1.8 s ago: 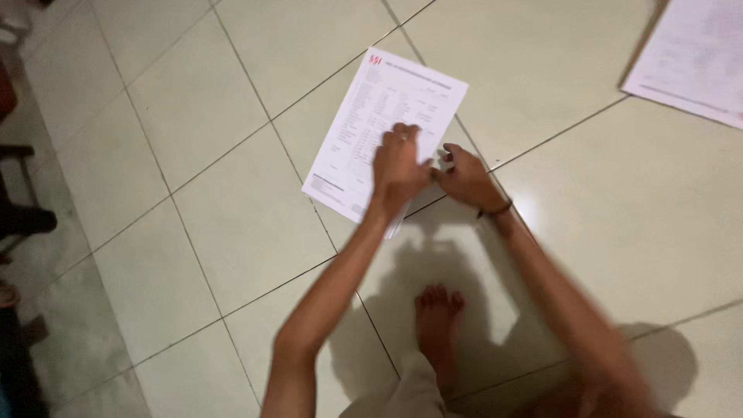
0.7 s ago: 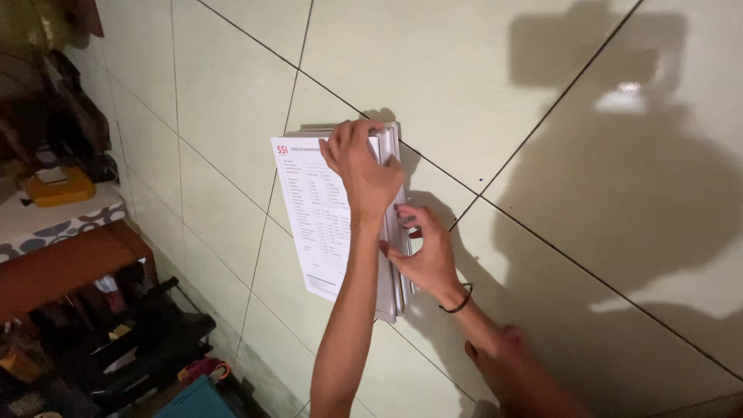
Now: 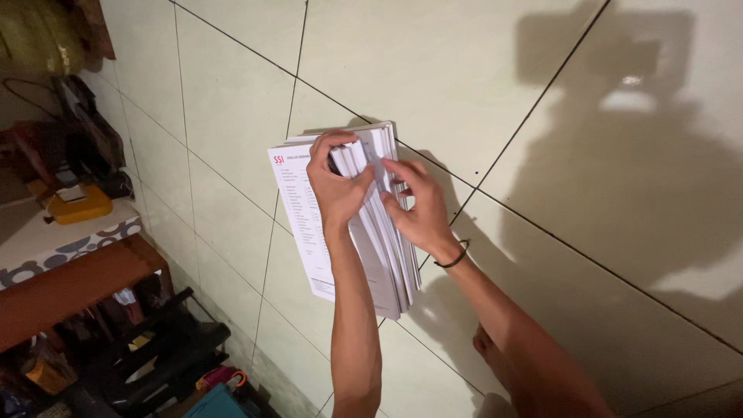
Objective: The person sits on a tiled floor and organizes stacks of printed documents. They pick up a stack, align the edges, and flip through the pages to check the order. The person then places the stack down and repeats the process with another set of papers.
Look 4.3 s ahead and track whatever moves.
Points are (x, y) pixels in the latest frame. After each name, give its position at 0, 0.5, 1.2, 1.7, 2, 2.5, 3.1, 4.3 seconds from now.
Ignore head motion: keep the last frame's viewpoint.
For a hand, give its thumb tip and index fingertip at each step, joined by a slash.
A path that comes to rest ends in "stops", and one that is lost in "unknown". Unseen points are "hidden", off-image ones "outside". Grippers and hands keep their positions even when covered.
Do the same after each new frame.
bundle of white printed SSI forms: (331, 226) (331, 228) (332, 226) (332, 227) (331, 227) (329, 227) (329, 229) (340, 267)
left hand: (370, 175)/(357, 150) (372, 174)/(357, 150) (376, 171)/(357, 148) (373, 174)/(355, 151) (372, 174)/(355, 151) (373, 175)/(356, 152) (374, 174)/(356, 153) (325, 314)/(308, 313)
right hand: (384, 203)/(384, 170) (380, 210)/(379, 172) (362, 227)/(386, 181) (361, 228)/(380, 183) (381, 204)/(389, 163) (373, 204)/(383, 162) (365, 214)/(374, 165) (373, 259)/(380, 226)

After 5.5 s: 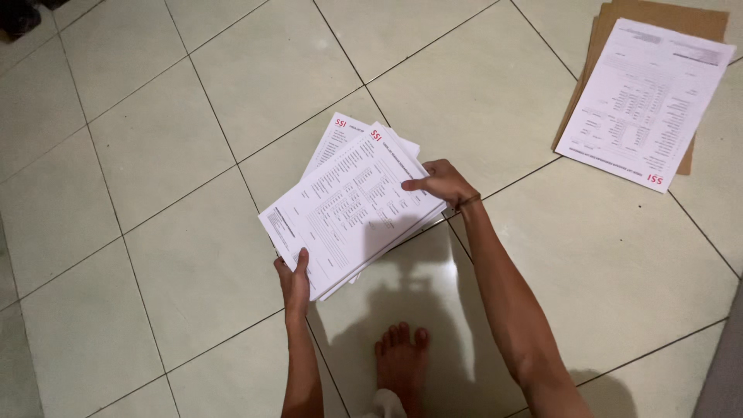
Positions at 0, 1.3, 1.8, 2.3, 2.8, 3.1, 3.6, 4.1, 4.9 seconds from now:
bundle of white printed SSI forms: (352, 211) (492, 278) (657, 315) (684, 317) (653, 304) (649, 289) (650, 280) (650, 287) (655, 273)
left hand: (306, 249)/(293, 259) (423, 337)/(423, 309) (533, 280)/(522, 250) (524, 281)/(583, 249) (538, 264)/(545, 243) (553, 269)/(545, 221) (560, 270)/(550, 213) (562, 270)/(547, 237) (544, 259)/(537, 217)
right hand: (399, 195)/(411, 189) (508, 329)/(497, 283) outside (687, 374)/(687, 357) (706, 373)/(742, 347) (696, 366)/outside (694, 355)/(742, 327) (694, 351)/outside (703, 358)/outside

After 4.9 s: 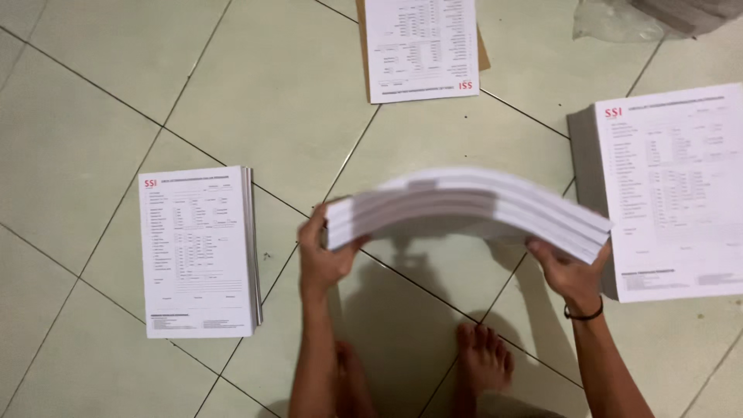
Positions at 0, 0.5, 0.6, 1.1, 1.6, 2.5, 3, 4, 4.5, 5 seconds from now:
bundle of white printed SSI forms: (467, 202) (460, 236) (450, 223) (477, 212) (462, 254) (459, 248) (450, 250) (442, 240) (498, 251) (496, 239)
left hand: (374, 242)/(349, 205) (384, 257)/(355, 231) (373, 244)/(352, 213) (366, 258)/(346, 215) (377, 274)/(352, 244) (386, 268)/(361, 244) (489, 298)/(507, 226) (467, 272)/(472, 235) (434, 268)/(412, 230) (455, 258)/(419, 223)
right hand: (536, 250)/(578, 215) (522, 267)/(544, 228) (529, 256)/(526, 209) (541, 268)/(569, 238) (520, 285)/(553, 257) (513, 278)/(537, 252) (503, 278)/(525, 249) (511, 274)/(536, 249) (515, 283)/(549, 247) (506, 262)/(538, 222)

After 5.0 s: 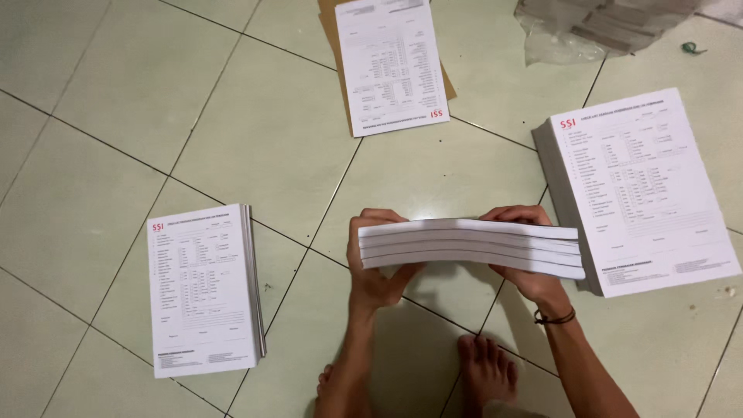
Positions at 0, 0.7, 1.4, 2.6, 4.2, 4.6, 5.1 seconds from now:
bundle of white printed SSI forms: (469, 244) (471, 236) (476, 222) (480, 224) (488, 278) (466, 285) (477, 260)
left hand: (431, 263)/(396, 235) (431, 260)/(398, 243) (435, 250)/(405, 224) (433, 257)/(411, 224) (594, 328)/(566, 239) (500, 305)/(544, 270) (437, 286)/(433, 242)
right hand: (484, 265)/(508, 226) (496, 255)/(514, 230) (502, 250)/(506, 232) (500, 274)/(513, 250) (516, 305)/(521, 269) (506, 271)/(493, 262) (529, 286)/(545, 260)

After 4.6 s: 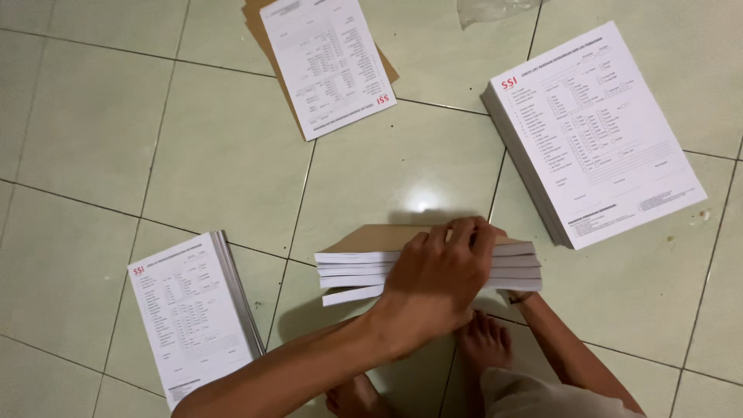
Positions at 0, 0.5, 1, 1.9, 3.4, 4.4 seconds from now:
bundle of white printed SSI forms: (430, 265) (431, 240) (434, 242) (424, 238) (411, 240) (636, 131)
left hand: (455, 281)/(488, 241) (379, 281)/(363, 240) (334, 289)/(327, 257) (341, 279)/(326, 251) (348, 263)/(325, 251) (620, 63)/(609, 44)
right hand: (472, 240)/(460, 233) (497, 250)/(508, 221) (522, 243)/(528, 206) (492, 242)/(507, 210) (459, 245)/(476, 254) (679, 190)/(691, 168)

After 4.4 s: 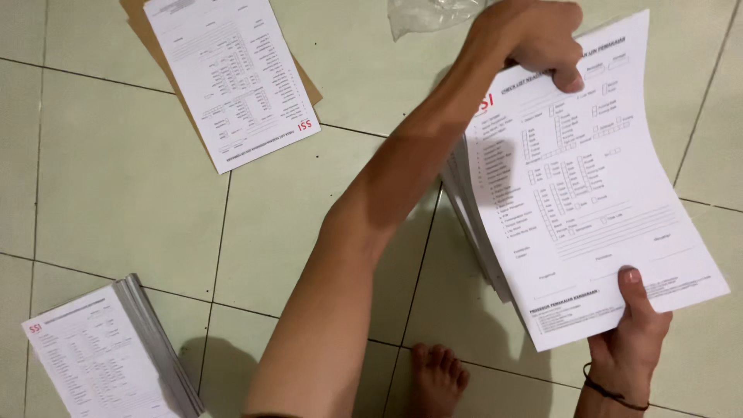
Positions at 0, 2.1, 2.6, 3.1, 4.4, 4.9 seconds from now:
bundle of white printed SSI forms: (586, 188) (548, 161) (544, 155) (532, 158) stops
right hand: (629, 277)/(650, 235) (569, 274)/(580, 233) (568, 269)/(580, 234) (569, 268)/(583, 237) (545, 282)/(556, 277) (546, 280)/(555, 278)

